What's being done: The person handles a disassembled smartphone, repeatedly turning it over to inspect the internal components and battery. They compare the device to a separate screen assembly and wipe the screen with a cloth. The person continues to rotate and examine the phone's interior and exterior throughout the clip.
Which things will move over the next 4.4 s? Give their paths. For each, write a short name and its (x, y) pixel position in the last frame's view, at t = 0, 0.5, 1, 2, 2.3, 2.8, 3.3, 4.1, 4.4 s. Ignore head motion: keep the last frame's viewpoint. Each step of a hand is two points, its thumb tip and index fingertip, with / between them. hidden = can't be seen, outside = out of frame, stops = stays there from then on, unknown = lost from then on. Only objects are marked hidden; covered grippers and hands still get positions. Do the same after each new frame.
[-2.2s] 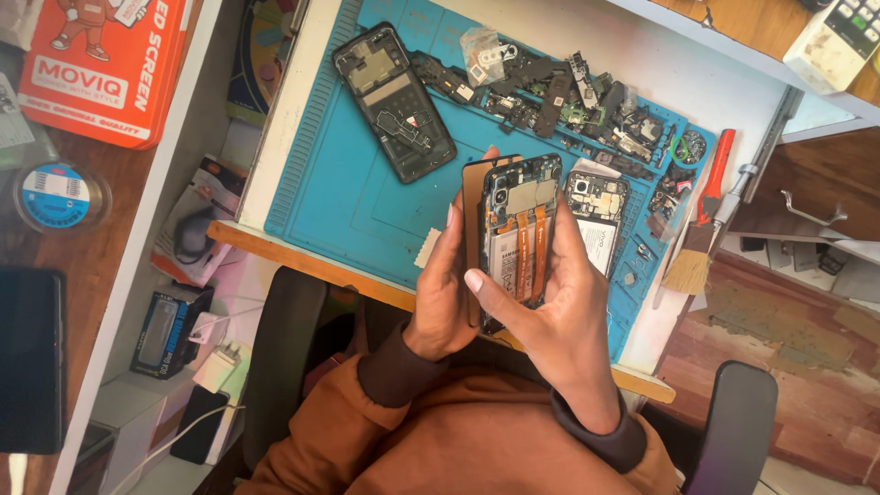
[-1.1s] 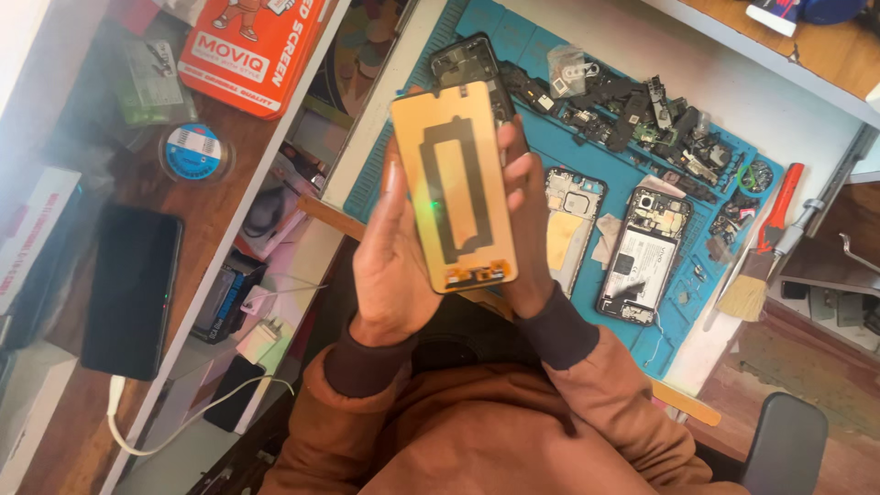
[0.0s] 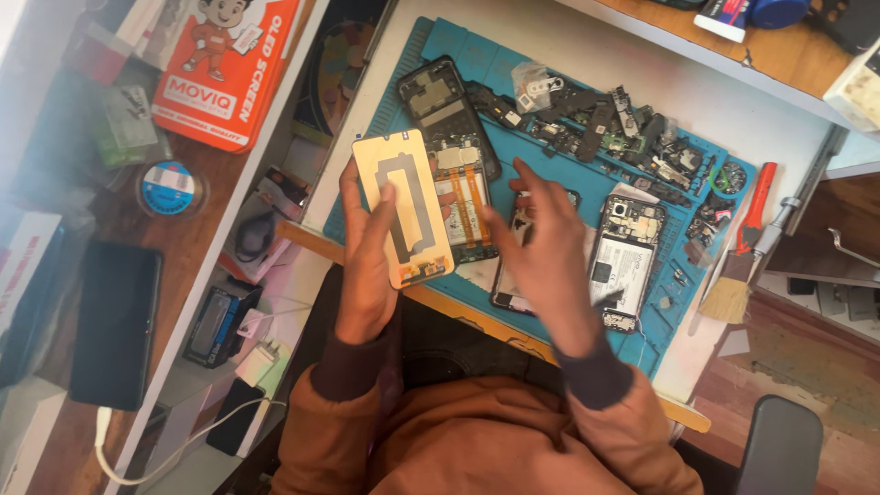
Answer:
gold-backed screen assembly: (404, 208) (452, 187) (462, 186) (456, 193) (456, 198) (403, 158) (380, 169) (371, 167) (382, 168)
left hand: (390, 190)/(379, 149) (486, 210)/(395, 133) (494, 210)/(442, 136) (491, 202)/(393, 130) (490, 215)/(419, 158) (427, 194)/(364, 95) (404, 200)/(346, 127) (398, 195)/(336, 130) (410, 195)/(345, 123)
right hand: (481, 212)/(514, 153) (676, 236)/(687, 207) (567, 239)/(573, 209) (562, 237)/(568, 206) (561, 237)/(567, 206) (605, 235)/(616, 204) (619, 231)/(630, 198) (660, 234)/(689, 210) (646, 254)/(676, 225)

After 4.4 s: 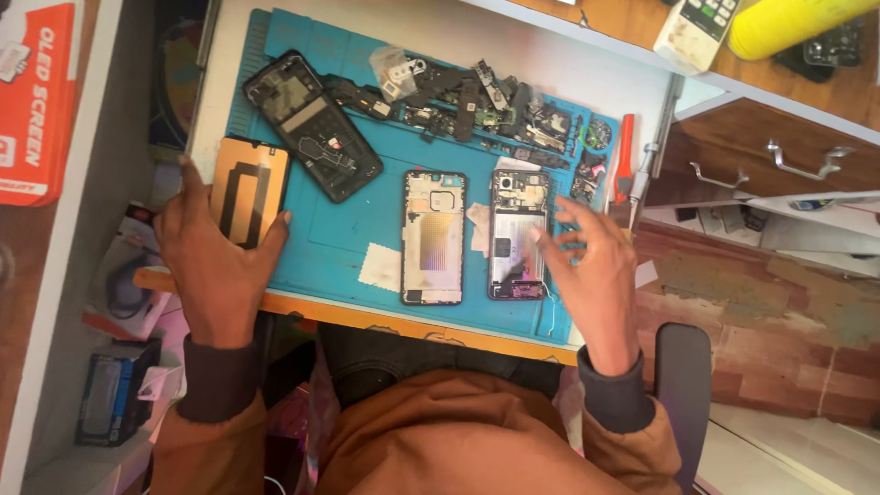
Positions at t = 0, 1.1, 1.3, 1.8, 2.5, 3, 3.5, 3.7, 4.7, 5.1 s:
gold-backed screen assembly: (246, 199) (267, 214) stops
opened phone with white battery: (520, 234) (520, 234) (520, 234) (520, 234) (520, 234) (520, 234) (520, 234) (520, 234) (539, 246) (543, 262)
left hand: (288, 220)/(186, 159) (524, 294)/(527, 286) (524, 290)/(525, 280) (514, 312)/(523, 289) (517, 309)/(532, 203) (508, 285)/(502, 164) (512, 295)/(518, 161) (513, 295)/(516, 157) (535, 258)/(553, 212) (549, 261)/(569, 226)
right hand: (538, 232)/(561, 198) (562, 286)/(568, 265) (558, 312)/(561, 290) (560, 306)/(564, 294) (598, 246)/(605, 239) (581, 233)/(591, 226) (579, 236)/(588, 217) (566, 219)/(575, 190) (556, 253)/(577, 161) (566, 270)/(593, 171)

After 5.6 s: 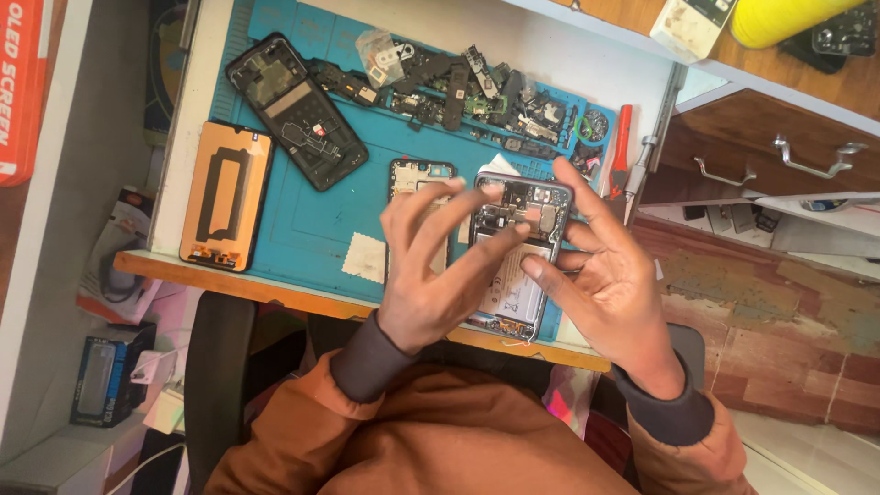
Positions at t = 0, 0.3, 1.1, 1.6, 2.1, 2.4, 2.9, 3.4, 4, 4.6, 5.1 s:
left hand: (503, 254)/(525, 231) (498, 259)/(511, 236) (501, 275)/(519, 255) (510, 269)/(528, 246) (505, 254)/(526, 230) (505, 261)/(522, 243) (504, 255)/(522, 230) (504, 263)/(514, 244) (507, 264)/(517, 239) (499, 265)/(509, 234) (483, 274)/(500, 247)
right hand: (529, 267)/(564, 163) (529, 268)/(559, 166) (537, 272)/(577, 175) (538, 274)/(580, 181) (531, 269)/(570, 180) (531, 271)/(573, 180) (526, 270)/(562, 182) (523, 272)/(561, 182) (523, 273)/(558, 183) (515, 270)/(543, 185) (519, 272)/(553, 182)

